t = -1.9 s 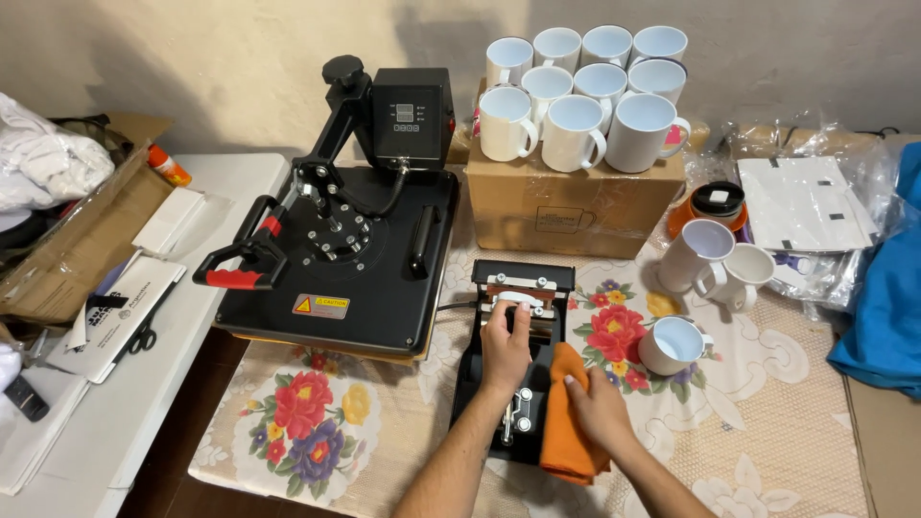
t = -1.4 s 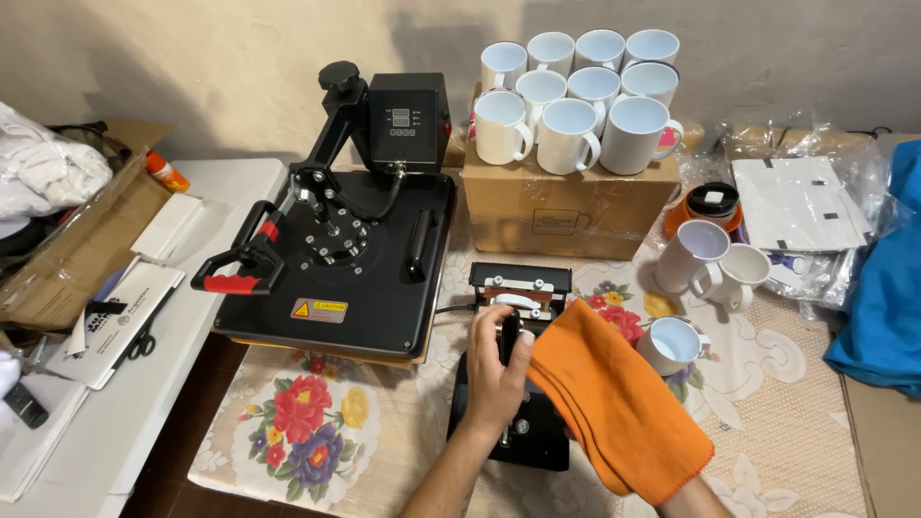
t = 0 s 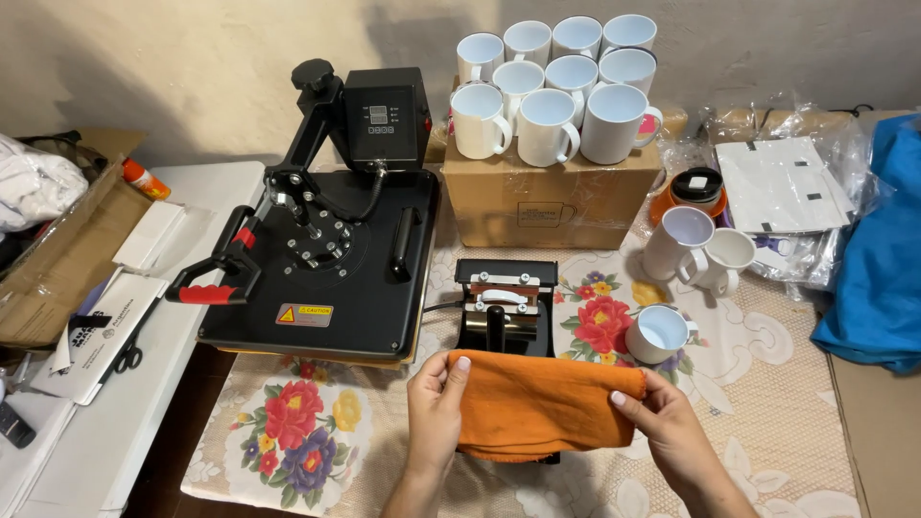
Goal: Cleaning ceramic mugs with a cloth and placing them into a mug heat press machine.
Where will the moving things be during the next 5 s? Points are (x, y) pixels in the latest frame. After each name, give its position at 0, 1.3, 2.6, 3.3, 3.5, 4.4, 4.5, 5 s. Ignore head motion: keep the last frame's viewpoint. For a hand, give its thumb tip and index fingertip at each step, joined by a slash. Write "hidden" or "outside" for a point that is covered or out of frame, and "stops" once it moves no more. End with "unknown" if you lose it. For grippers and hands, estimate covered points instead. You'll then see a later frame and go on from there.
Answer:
orange cloth: (544, 404) (549, 427) (571, 368) (573, 395) (601, 410) (553, 399) stops
black mug press with lever: (505, 338) (505, 338) (505, 338) (505, 338) (505, 338) (480, 365) stops
left hand: (466, 359)/(472, 372) (457, 349)/(468, 361) (601, 418)/(598, 412) (575, 416)/(575, 402) (580, 409)/(583, 396) (503, 302)/(501, 301) (506, 306)/(502, 306) (510, 303)/(516, 327)
right hand: (614, 397)/(610, 377) (631, 387)/(598, 385) unknown

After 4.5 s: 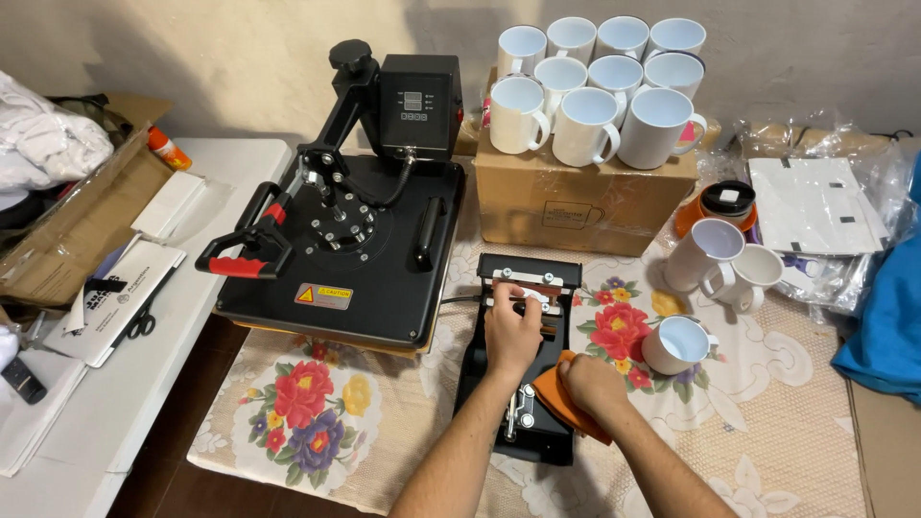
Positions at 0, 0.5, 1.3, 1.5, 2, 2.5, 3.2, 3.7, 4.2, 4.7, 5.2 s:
orange cloth: (566, 399) (566, 399) (566, 400) (566, 400) (564, 399) (565, 398) (564, 398) (562, 397) (562, 398) (605, 378) (602, 306)
left hand: (534, 302)/(529, 302) (537, 299)/(542, 323) (538, 294)/(530, 325) (537, 298)/(541, 323) (536, 300)/(544, 319) (535, 300)/(544, 319) (535, 299)/(544, 317) (534, 299)/(542, 323) stops
right hand: (562, 363)/(575, 375) (562, 360)/(577, 371) (569, 359)/(576, 377) (564, 359)/(577, 373) (562, 359)/(577, 372) (561, 359)/(577, 373) (562, 358)/(578, 371) (562, 358)/(578, 373) (562, 358)/(577, 373) (605, 359)/(587, 363) (595, 311)/(579, 310)

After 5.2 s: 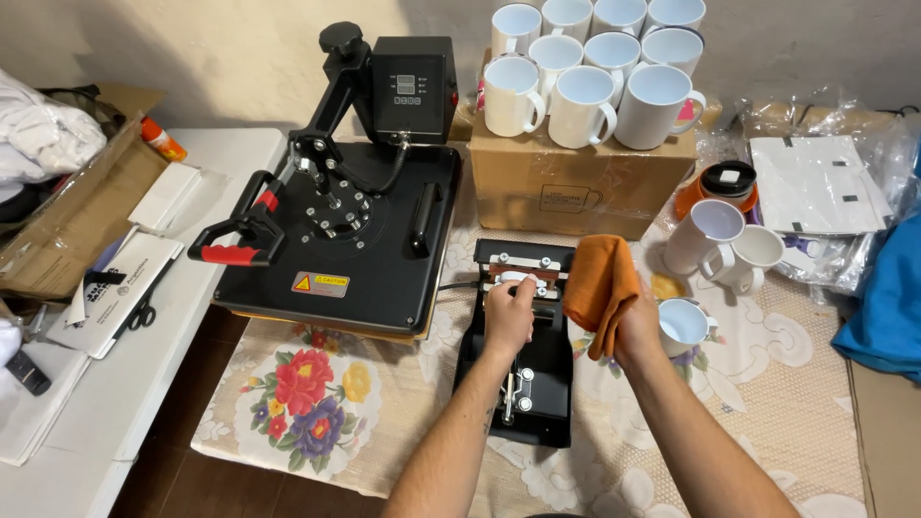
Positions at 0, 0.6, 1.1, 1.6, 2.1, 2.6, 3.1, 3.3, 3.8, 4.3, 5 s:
orange cloth: (600, 288) (619, 302) (531, 302) (548, 317) (655, 281) (557, 355) stops
right hand: (593, 293)/(577, 292) (593, 296)/(581, 286) (531, 349)/(550, 279) (541, 356)/(538, 331) (623, 320)/(624, 299) (558, 355)/(568, 332) (559, 355)/(573, 335) (559, 355)/(571, 335) (560, 355)/(570, 335) (559, 354)/(569, 333) (559, 354)/(570, 344)

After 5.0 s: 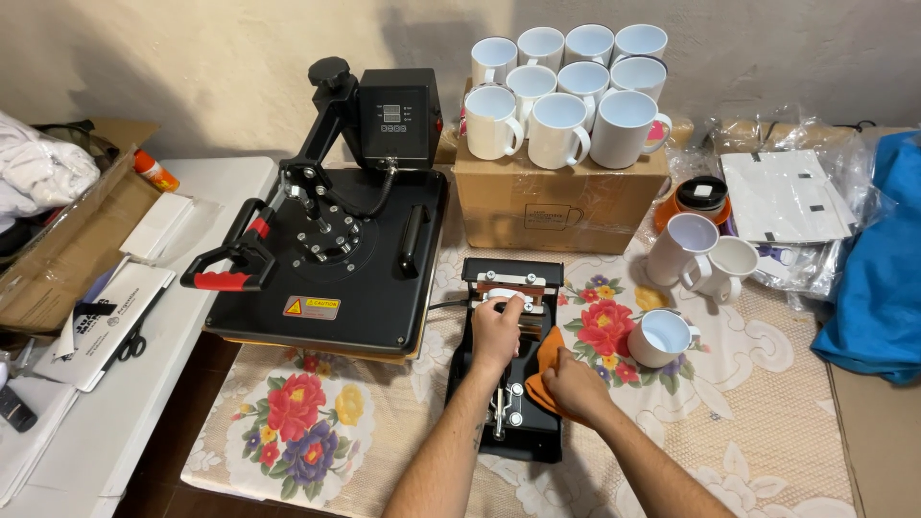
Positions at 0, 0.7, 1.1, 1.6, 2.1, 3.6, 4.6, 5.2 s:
orange cloth: (547, 374) (547, 371) (600, 369) (617, 343) (615, 342) (558, 244) (515, 285) (519, 286)
right hand: (547, 371)/(558, 361) (553, 359)/(561, 381) (588, 344)/(576, 345) (599, 314)/(585, 316) (643, 331)/(627, 330) (540, 257)/(540, 259) (514, 302)/(514, 292) (546, 324)/(540, 318)

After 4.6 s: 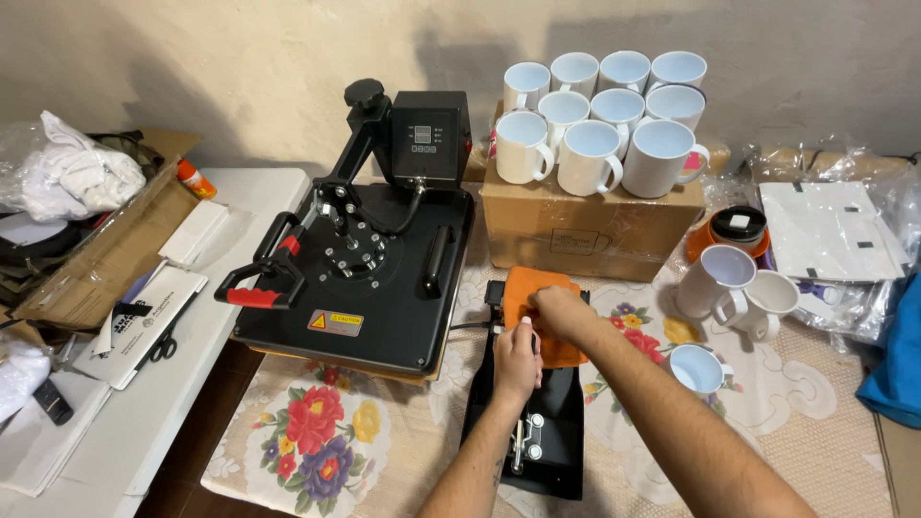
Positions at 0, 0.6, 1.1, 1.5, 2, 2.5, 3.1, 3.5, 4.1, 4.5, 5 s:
orange cloth: (540, 308) (544, 311) (646, 338) (671, 330) (676, 381) (660, 373) (612, 394) (593, 441) stops
left hand: (528, 322)/(540, 354) (530, 324)/(541, 354) (609, 364)/(560, 304) (622, 340)/(593, 359) (683, 369)/(707, 361) (573, 322)/(563, 308) (544, 328)/(539, 339) (543, 335)/(538, 342) (543, 335)/(539, 343) (542, 335)/(538, 342) (539, 327)/(539, 344)
right hand: (538, 326)/(538, 316) (571, 351)/(564, 344) (678, 282)/(678, 272) (773, 327)/(741, 322) (650, 403)/(646, 386) (638, 368)/(634, 356) (591, 376)/(594, 369) (572, 402)/(591, 426) stops

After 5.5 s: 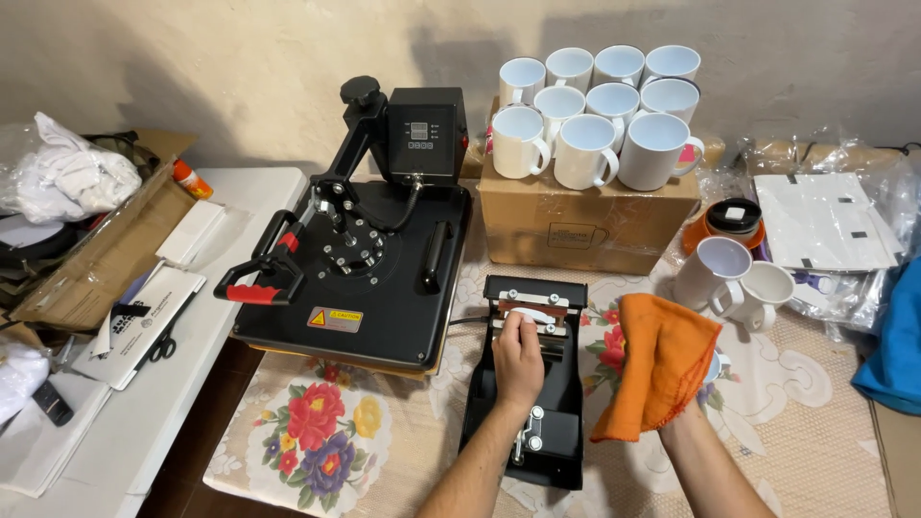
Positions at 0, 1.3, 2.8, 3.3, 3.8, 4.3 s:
orange cloth: (658, 363) (547, 322) (537, 324) (551, 328) (631, 343) (704, 333)
black mug press with lever: (527, 380) (527, 381) (550, 384) (557, 393) (538, 383) (517, 380)
white mug wrapped in transfer paper: (532, 315) (529, 311) (534, 316) (541, 316) (607, 331) (676, 344)
left hand: (526, 317)/(537, 331) (536, 315)/(542, 327) (524, 382)/(534, 405) outside outside outside
right hand: (652, 314)/(630, 335) (536, 311)/(532, 312) (525, 318)/(533, 306) (540, 321)/(546, 314) (615, 335)/(622, 330) (695, 315)/(684, 297)

